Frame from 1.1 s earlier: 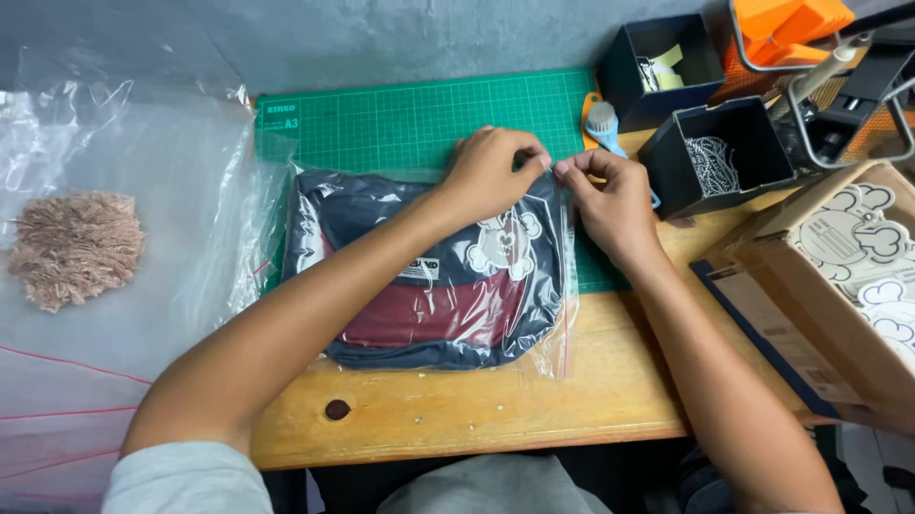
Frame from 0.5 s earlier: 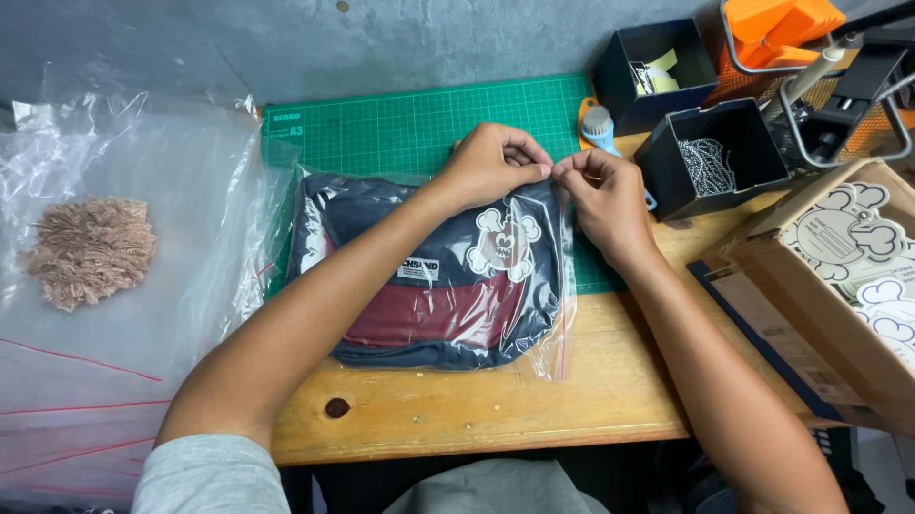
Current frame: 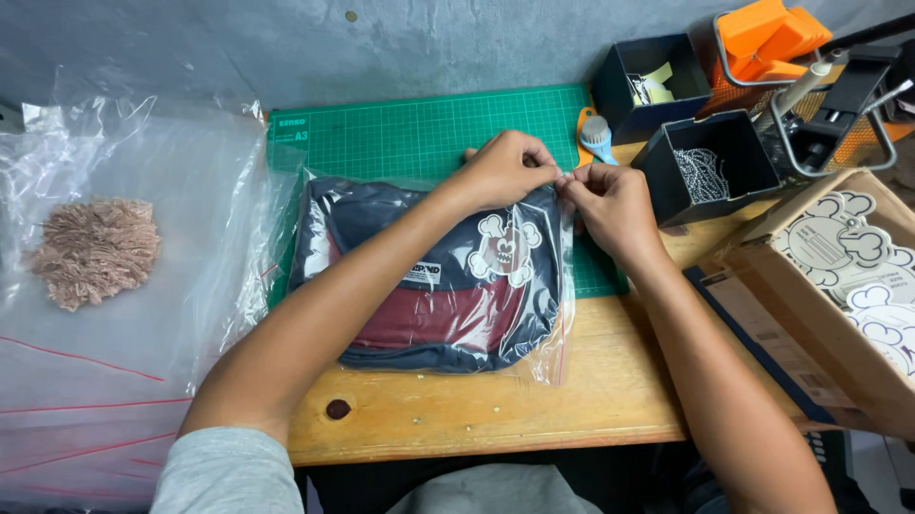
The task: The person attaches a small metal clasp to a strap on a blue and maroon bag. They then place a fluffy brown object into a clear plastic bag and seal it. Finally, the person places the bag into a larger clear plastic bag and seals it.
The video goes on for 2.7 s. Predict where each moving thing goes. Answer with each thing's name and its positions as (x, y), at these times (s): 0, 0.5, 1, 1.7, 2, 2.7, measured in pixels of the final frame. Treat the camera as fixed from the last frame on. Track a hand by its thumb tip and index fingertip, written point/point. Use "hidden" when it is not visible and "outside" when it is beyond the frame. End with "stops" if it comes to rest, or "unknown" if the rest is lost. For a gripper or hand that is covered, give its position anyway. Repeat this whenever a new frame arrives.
blue and maroon bag in clear zip bag: (432, 274) (439, 266) (418, 243) (413, 252) (421, 250) (418, 226)
left hand: (558, 172)/(560, 174) (547, 142)/(543, 145) (505, 102)/(502, 110) (404, 275)/(395, 203) (383, 229)/(356, 168) (523, 232)/(520, 209)
right hand: (561, 184)/(555, 193) (565, 213)/(563, 222) (559, 323)/(565, 355) (434, 243)/(443, 177) (472, 223)/(483, 168) (551, 226)/(550, 179)

